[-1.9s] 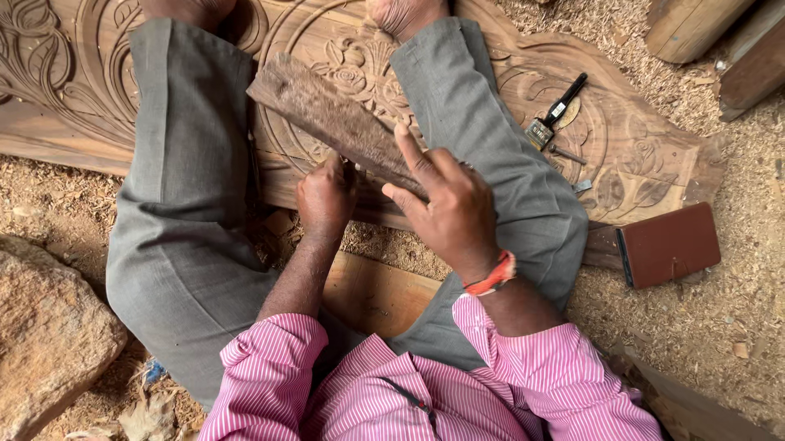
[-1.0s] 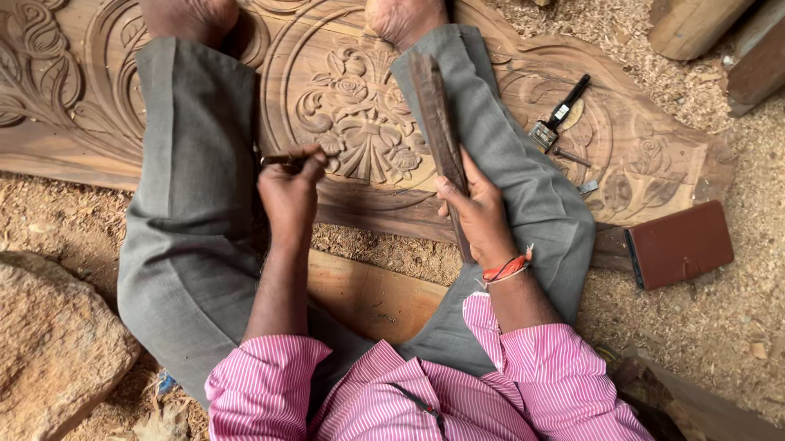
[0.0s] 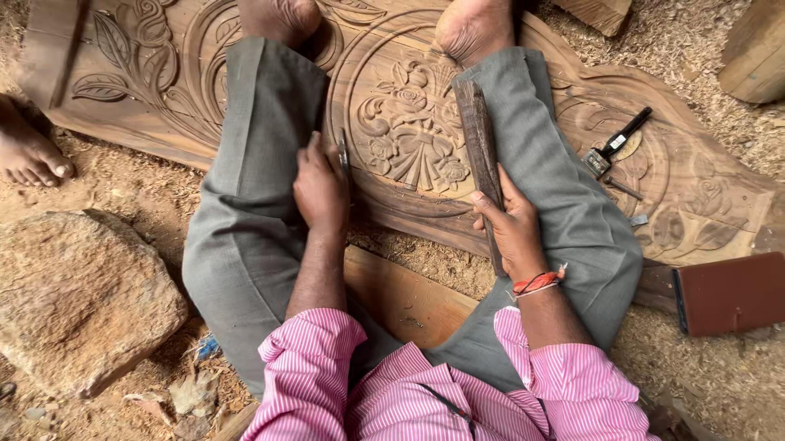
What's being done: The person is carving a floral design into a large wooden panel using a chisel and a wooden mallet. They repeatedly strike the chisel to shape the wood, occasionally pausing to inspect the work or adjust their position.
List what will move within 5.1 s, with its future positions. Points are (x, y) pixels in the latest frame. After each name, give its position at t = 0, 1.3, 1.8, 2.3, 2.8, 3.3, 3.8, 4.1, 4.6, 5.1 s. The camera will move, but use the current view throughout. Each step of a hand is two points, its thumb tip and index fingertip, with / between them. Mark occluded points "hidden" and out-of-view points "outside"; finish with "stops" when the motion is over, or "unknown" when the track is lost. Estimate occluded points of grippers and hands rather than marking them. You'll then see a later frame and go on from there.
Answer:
dark wooden mallet stick: (482, 175) (462, 161) (470, 109) (462, 110) (457, 107) (445, 112) (466, 110) (470, 111) (445, 104) (502, 172)
narrow steel chisel: hidden (419, 132) (419, 134) (417, 131) (421, 134) (422, 138) (422, 139) (425, 139) (416, 142) (358, 161)
left hand: (332, 147)/(313, 135) (414, 156)/(413, 138) (410, 158)/(411, 142) (410, 156)/(410, 138) (410, 162)/(412, 147) (410, 159)/(412, 144) (412, 164)/(414, 155) (412, 165)/(411, 158) (406, 161)/(406, 152) (366, 175)/(361, 165)
right hand: (473, 197)/(488, 162) (465, 196)/(484, 165) (468, 140)/(500, 91) (462, 145)/(486, 98) (462, 146)/(482, 96) (465, 155)/(476, 100) (465, 149)/(480, 93) (468, 152)/(485, 98) (461, 164)/(471, 108) (495, 199)/(502, 162)

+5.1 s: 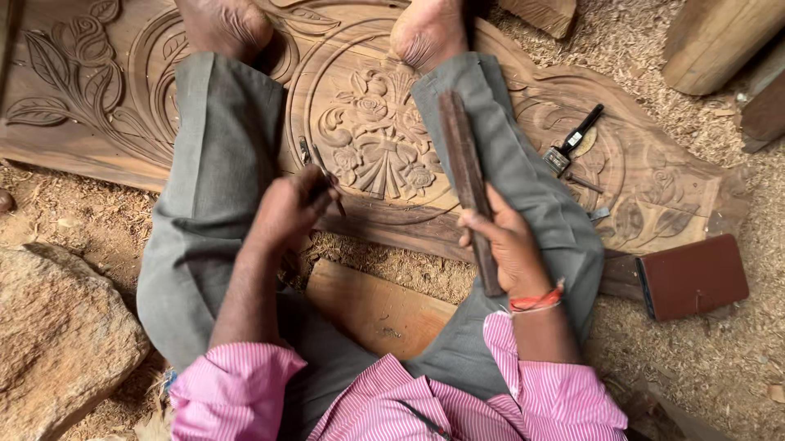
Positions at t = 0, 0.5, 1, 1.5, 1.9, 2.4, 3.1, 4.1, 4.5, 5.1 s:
dark wooden mallet stick: (470, 190) (440, 205) (430, 200) (415, 191) (415, 191) (421, 195) (425, 197) (407, 125) (366, 108) (283, 151)
narrow steel chisel: (326, 179) (327, 207) (325, 193) (349, 209) (359, 216) (347, 167) (375, 150) (382, 152) (363, 140) (344, 178)
left hand: (335, 193)/(329, 183) (332, 215)/(328, 202) (335, 198)/(322, 191) (343, 206)/(342, 202) (363, 218)/(359, 215) (350, 177)/(347, 164) (363, 168)/(367, 157) (381, 159)/(375, 160) (365, 158)/(362, 159) (349, 185)/(337, 183)
right hand: (465, 214)/(469, 175) (429, 216)/(437, 183) (426, 216)/(436, 185) (390, 223)/(398, 207) (392, 254)/(380, 222) (423, 227)/(445, 182) (431, 228)/(445, 189) (423, 155)/(443, 103) (404, 151)/(400, 98) (343, 173)/(315, 120)

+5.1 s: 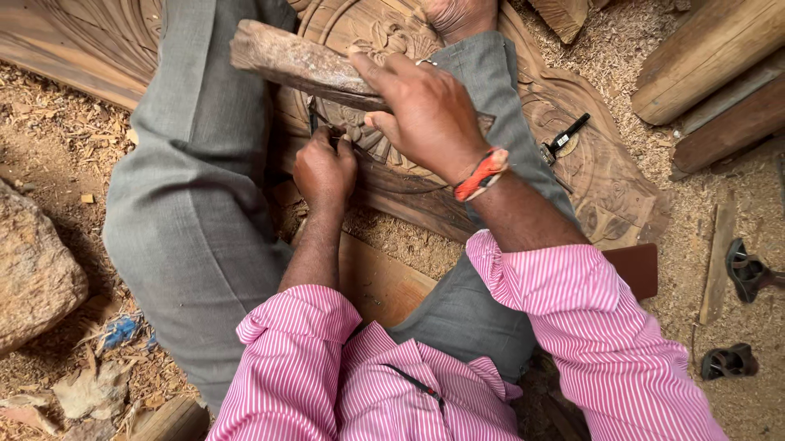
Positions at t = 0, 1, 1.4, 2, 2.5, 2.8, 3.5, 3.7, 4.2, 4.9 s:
dark wooden mallet stick: (343, 80) (338, 123) (440, 133) (350, 128) (345, 124) (351, 124) (339, 124) (355, 136) (359, 145) (419, 168)
narrow steel chisel: (337, 135) (314, 142) (336, 143) (343, 148) (351, 153) (350, 154) (349, 147) (351, 156) hidden hidden
left hand: (342, 143)/(328, 139) (322, 139)/(320, 141) (339, 147)/(328, 141) (347, 147)/(332, 153) (351, 150)/(341, 156) (351, 148)/(336, 159) (346, 151)/(328, 150) (351, 152)/(346, 164) (352, 153)/(343, 154) (360, 163)/(345, 166)
right hand: (370, 124)/(355, 56) (399, 159)/(375, 93) (447, 191)/(459, 144) (397, 160)/(382, 103) (373, 128)/(332, 99) (375, 130)/(335, 95) (370, 132)/(334, 102) (377, 136)/(339, 110) (386, 151)/(347, 121) (428, 174)/(398, 137)

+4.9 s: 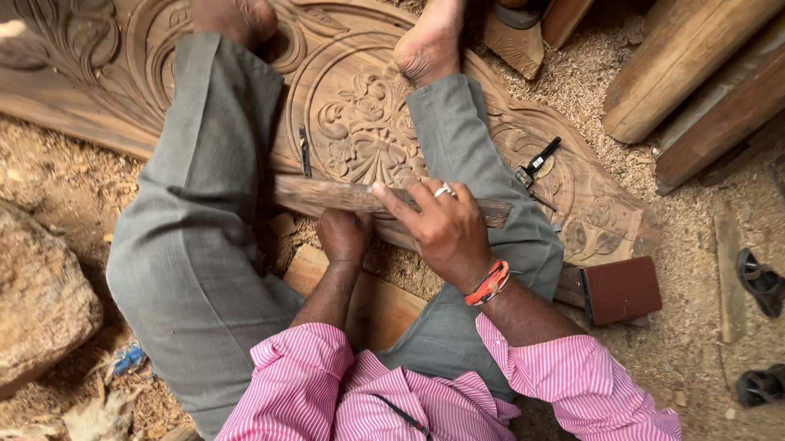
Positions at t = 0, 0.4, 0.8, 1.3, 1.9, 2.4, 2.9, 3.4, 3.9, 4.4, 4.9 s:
dark wooden mallet stick: (386, 202) (449, 183) (462, 175) (459, 172) (448, 189) (478, 188) (453, 192) (427, 213) (434, 203) (301, 175) (311, 187)
narrow steel chisel: hidden (356, 149) (397, 156) (411, 162) (412, 181) (368, 183) (321, 185) (310, 201) (304, 194) (318, 195) (319, 183)
left hand: (362, 207)/(350, 210) (366, 148)/(355, 139) (389, 170)/(383, 163) (394, 169)/(392, 168) (400, 182)/(398, 181) (391, 182)/(392, 176) (338, 184)/(328, 182) (320, 198)/(308, 197) (309, 190)/(296, 190) (317, 194)/(301, 198) (328, 196)/(322, 208)
right hand: (410, 210)/(379, 180) (449, 203)/(440, 187) (456, 201)/(453, 177) (446, 206)/(471, 168) (435, 223)/(470, 184) (447, 238)/(476, 207) (433, 219)/(464, 185) (409, 243)/(415, 233) (411, 236)/(422, 214) (323, 201)/(299, 152) (320, 195)/(280, 174)

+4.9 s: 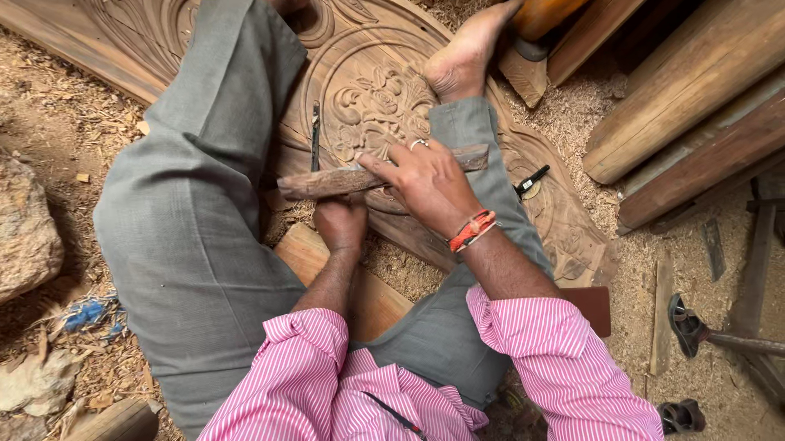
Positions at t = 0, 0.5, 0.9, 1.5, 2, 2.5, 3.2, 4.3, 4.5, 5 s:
dark wooden mallet stick: (380, 173) (454, 182) (471, 192) (444, 192) (466, 194) (453, 220) (453, 241) (450, 237) (450, 232) (438, 191)
narrow steel chisel: (355, 169) (363, 156) (395, 142) (408, 150) (417, 157) (423, 182) (424, 198) (340, 180) (323, 176) (331, 168)
left hand: (358, 184)/(346, 193) (362, 160)/(354, 142) (383, 155)/(384, 150) (387, 160)/(387, 157) (392, 169)/(391, 167) (408, 183)/(399, 178) (399, 192)/(395, 193) (362, 113)/(356, 111) (334, 176)/(322, 171) (337, 175)/(326, 169)
right hand: (384, 182)/(355, 154) (437, 212)/(453, 178) (453, 211)/(461, 190) (433, 212)/(466, 180) (443, 214)/(475, 194) (435, 233)/(477, 210) (425, 258)/(464, 243) (426, 257)/(466, 238) (424, 257)/(462, 235) (409, 238)/(455, 191)

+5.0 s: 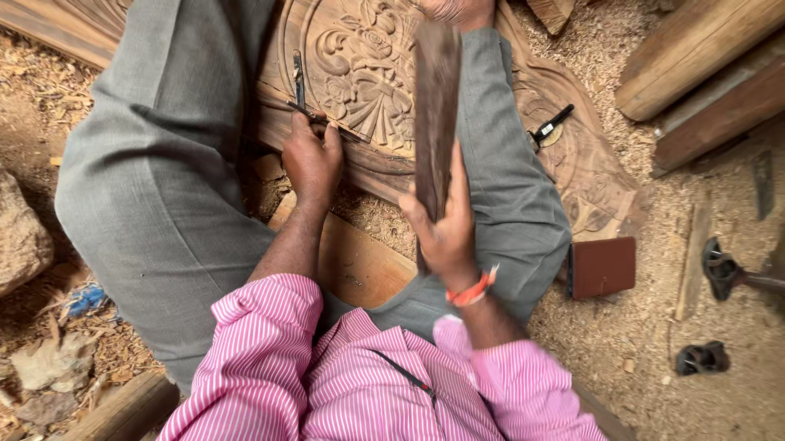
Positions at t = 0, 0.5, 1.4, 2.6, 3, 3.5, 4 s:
dark wooden mallet stick: (434, 141) (330, 91) (328, 95) (546, 172) (543, 172) (536, 171) (533, 170)
narrow steel chisel: (321, 120) (327, 122) (323, 127) (294, 88) (296, 89) (295, 91) (289, 90)
left hand: (328, 128)/(316, 123) (334, 129)/(317, 126) (335, 131)/(317, 132) (300, 105)/(287, 90) (304, 110)/(290, 88) (304, 110)/(287, 84) (306, 109)/(284, 72)
right hand: (403, 199)/(455, 138) (352, 101)/(302, 75) (367, 108)/(310, 70) (527, 190)/(525, 178) (526, 187)/(524, 175) (520, 183)/(519, 171) (514, 183)/(517, 170)

